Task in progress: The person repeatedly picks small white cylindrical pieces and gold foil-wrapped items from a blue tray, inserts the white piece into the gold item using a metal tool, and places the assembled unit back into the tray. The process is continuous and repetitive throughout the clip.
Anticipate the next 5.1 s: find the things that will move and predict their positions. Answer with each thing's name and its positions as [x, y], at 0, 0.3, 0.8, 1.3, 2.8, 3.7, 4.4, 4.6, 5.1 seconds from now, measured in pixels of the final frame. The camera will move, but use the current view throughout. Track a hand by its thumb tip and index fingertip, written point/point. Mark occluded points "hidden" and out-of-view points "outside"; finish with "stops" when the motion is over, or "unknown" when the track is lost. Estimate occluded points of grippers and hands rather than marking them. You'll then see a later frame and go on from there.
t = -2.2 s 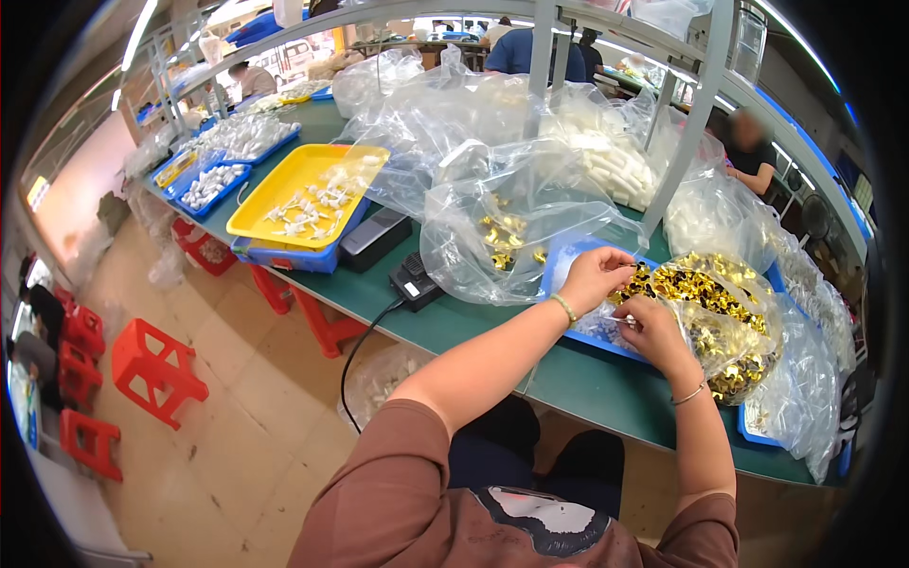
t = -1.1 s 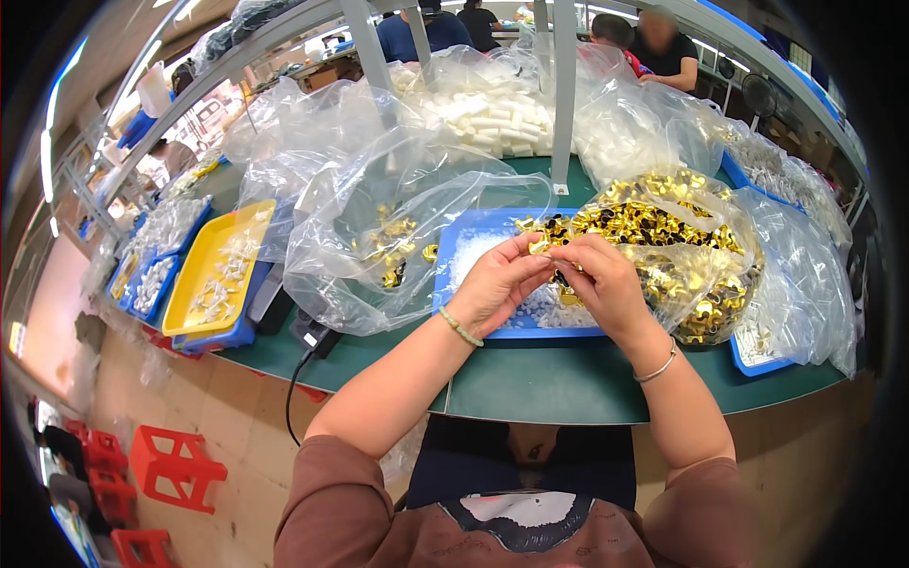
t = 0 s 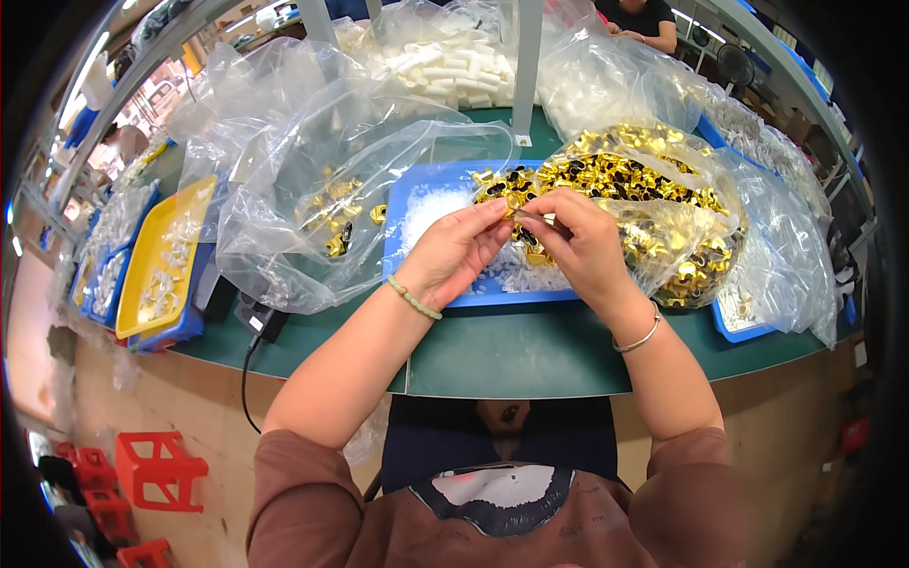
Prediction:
gold shell with black inside: [511, 210] [515, 216] [517, 213] [518, 214] [520, 234] [516, 226] [517, 211] stops
left hand: [494, 203]/[508, 204] [499, 207]/[511, 210] [499, 208]/[513, 211] [502, 207]/[514, 209] [520, 239]/[526, 227] [520, 239]/[524, 222] [520, 229]/[520, 200] [522, 227]/[527, 199] [514, 216]/[527, 210]
right hand: [530, 222]/[532, 213] [531, 219]/[532, 211] [529, 222]/[529, 216] [534, 223]/[535, 216] [542, 237]/[539, 227] [539, 235]/[534, 226] [541, 223]/[532, 212] [542, 220]/[533, 208] [533, 222]/[535, 212]

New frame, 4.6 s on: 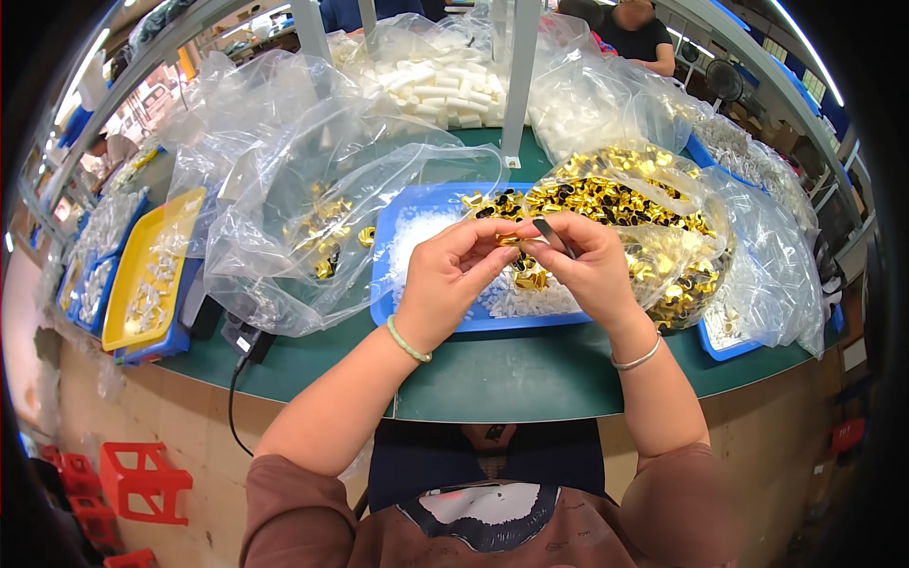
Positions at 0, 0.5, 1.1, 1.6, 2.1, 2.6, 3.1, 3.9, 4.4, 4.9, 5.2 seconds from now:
metal tweezers: [554, 239] [529, 258] [546, 235] [545, 227] [543, 238] [528, 253] [541, 242] [542, 243] [529, 256] [516, 273] [520, 269]
left hand: [511, 253]/[517, 226] [503, 242]/[516, 235] [504, 247]/[515, 238] [510, 256]/[517, 244] [507, 255]/[517, 245] [506, 255]/[513, 249] [503, 251]/[510, 239] [504, 255]/[509, 242] [504, 255]/[507, 241] [504, 253]/[503, 243] [497, 237]/[502, 226]
right hand: [531, 246]/[522, 234] [523, 248]/[524, 238] [530, 238]/[527, 228] [529, 247]/[530, 248] [531, 247]/[533, 242] [524, 259]/[526, 247] [529, 247]/[527, 235] [530, 252]/[528, 243] [526, 259]/[529, 249] [520, 259]/[528, 262] [513, 261]/[513, 234]

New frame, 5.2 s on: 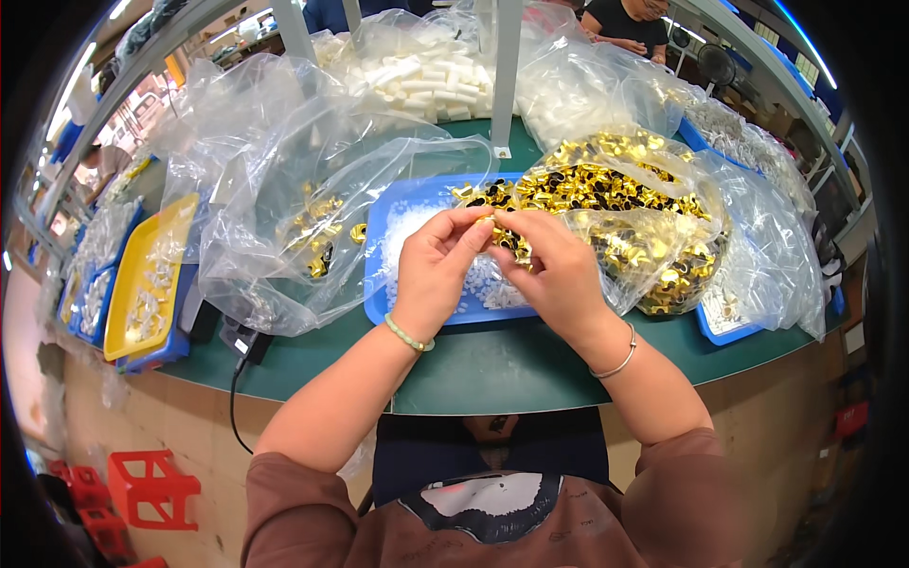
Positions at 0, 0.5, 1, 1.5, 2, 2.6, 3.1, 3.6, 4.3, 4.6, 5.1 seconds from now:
metal tweezers: [512, 258] [519, 251] [527, 243] [489, 293] [487, 289] [507, 253] [526, 228] [528, 222] [512, 218] stops
gold shell with black inside: [490, 222] [497, 228] [498, 229] [473, 211] [477, 212] [486, 220] [498, 231] [500, 235] stops
left hand: [487, 228]/[493, 217] [489, 231]/[498, 217] [494, 234]/[501, 209] [464, 217]/[472, 204] [469, 222]/[473, 204] [474, 228]/[483, 211] [484, 233]/[496, 221] [488, 239]/[499, 223] stops
right hand: [505, 251]/[503, 224] [505, 248]/[505, 222] [516, 249]/[509, 219] [501, 302]/[497, 290] [500, 298]/[499, 288] [506, 265]/[502, 255] [519, 238]/[514, 226] [516, 237]/[516, 216] [510, 235]/[513, 225] stops

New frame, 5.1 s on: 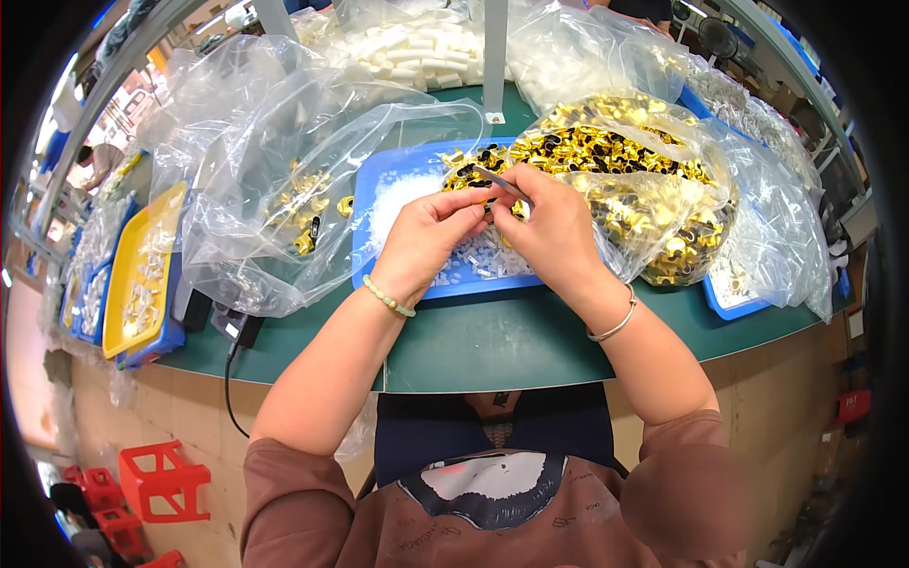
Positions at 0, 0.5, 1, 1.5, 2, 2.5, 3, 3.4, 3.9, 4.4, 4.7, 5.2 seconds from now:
metal tweezers: [504, 186] [506, 180] [516, 177] [560, 191] [541, 184] [537, 183] [536, 187] [534, 188] [531, 192] [527, 201] [525, 210] [541, 193]
gold shell with black inside: [489, 207] [489, 207] [487, 203] [486, 200] [476, 190] [477, 187] [479, 190] [477, 188] [481, 190] stops
left hand: [483, 210]/[495, 193] [483, 209]/[495, 194] [484, 211]/[493, 195] [476, 200]/[482, 191] [466, 193]/[470, 181] [472, 194]/[473, 182] [470, 196]/[473, 183] [469, 196]/[471, 184] [471, 197]/[475, 185] stops
right hand: [503, 204]/[506, 190] [502, 204]/[505, 188] [496, 202]/[497, 190] [546, 159]/[536, 174] [516, 180]/[510, 178] [514, 180]/[509, 172] [509, 182]/[507, 177] [508, 185]/[508, 177] [504, 191]/[505, 181] [498, 197]/[499, 186] [495, 200]/[497, 190] [513, 190]/[512, 178]

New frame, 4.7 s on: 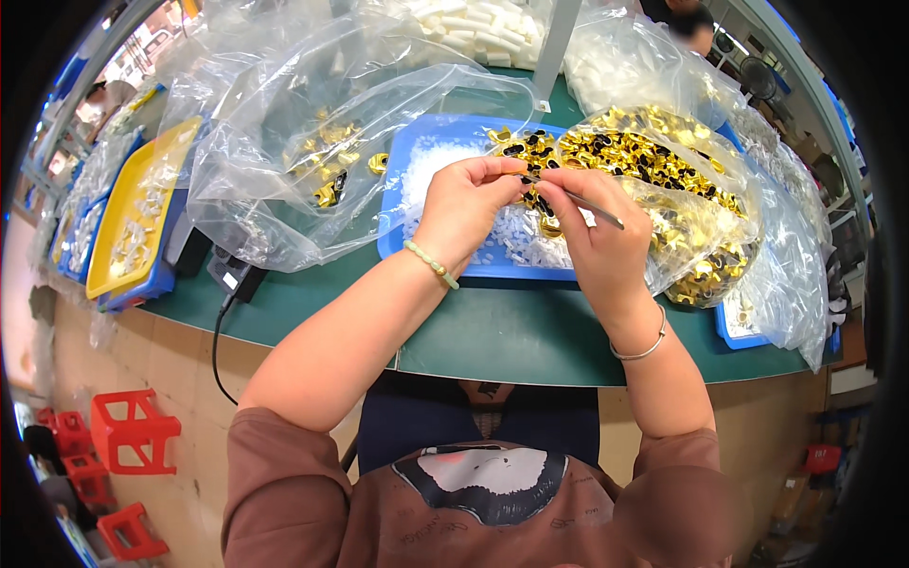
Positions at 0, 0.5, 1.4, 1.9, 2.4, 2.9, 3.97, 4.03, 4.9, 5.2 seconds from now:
metal tweezers: [579, 202] [594, 189] [578, 208] [594, 200] [585, 198] hidden [590, 201] stops

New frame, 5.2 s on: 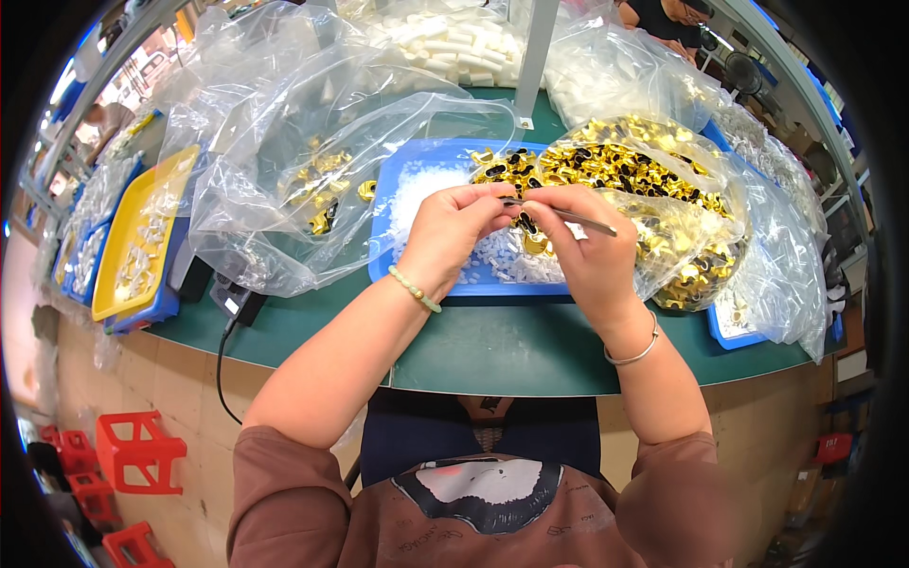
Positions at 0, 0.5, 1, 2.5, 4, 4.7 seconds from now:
metal tweezers: [565, 216] [563, 212] [568, 214] [601, 203] [485, 260] [485, 254]
left hand: [500, 203]/[511, 194] [500, 203]/[511, 192] [494, 194]/[511, 192] [329, 170]/[326, 148] [481, 179]/[489, 171] [481, 182]/[489, 171]
right hand: [533, 210]/[535, 195] [536, 205]/[541, 195] [534, 207]/[538, 197] [567, 187]/[572, 176] [500, 268]/[499, 258] [509, 263]/[503, 252]

